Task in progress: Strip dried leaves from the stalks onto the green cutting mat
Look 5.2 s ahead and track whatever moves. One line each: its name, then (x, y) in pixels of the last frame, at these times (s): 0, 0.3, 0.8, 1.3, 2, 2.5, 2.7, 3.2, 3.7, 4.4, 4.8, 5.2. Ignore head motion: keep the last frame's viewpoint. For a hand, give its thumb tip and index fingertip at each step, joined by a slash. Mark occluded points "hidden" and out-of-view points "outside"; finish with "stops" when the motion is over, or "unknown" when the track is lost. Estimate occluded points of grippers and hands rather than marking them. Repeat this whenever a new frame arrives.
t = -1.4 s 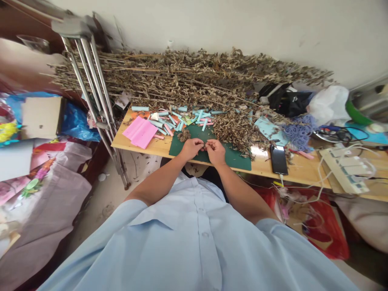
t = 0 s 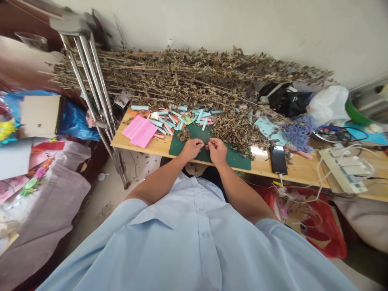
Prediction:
right hand: (209, 142)/(210, 140) (208, 143)/(208, 142) (206, 145)/(208, 138) (208, 144)/(209, 140) (208, 144)/(209, 139) (202, 163)/(200, 160) (204, 160)/(202, 158) (204, 147)/(204, 140) (206, 146)/(206, 140) stops

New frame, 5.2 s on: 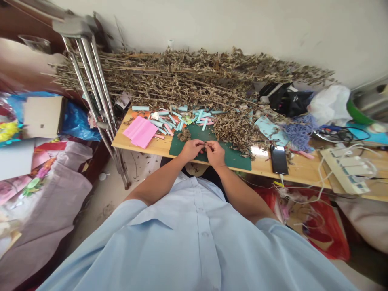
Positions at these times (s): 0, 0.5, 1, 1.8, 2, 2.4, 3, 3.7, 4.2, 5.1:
right hand: (207, 146)/(207, 142) (211, 142)/(212, 142) (214, 142)/(212, 141) (211, 145)/(205, 136) (211, 144)/(204, 139) (210, 145)/(206, 141) (209, 146)/(205, 146) stops

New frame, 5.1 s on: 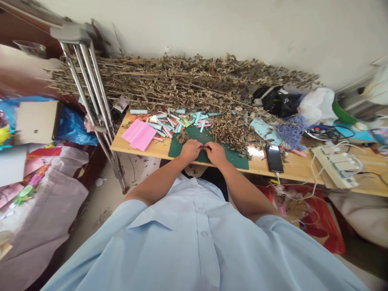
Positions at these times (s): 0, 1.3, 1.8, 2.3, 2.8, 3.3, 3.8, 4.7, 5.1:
right hand: (206, 148)/(204, 147) (207, 144)/(207, 139) (204, 147)/(203, 142) (202, 149)/(199, 149) (203, 149)/(200, 146) stops

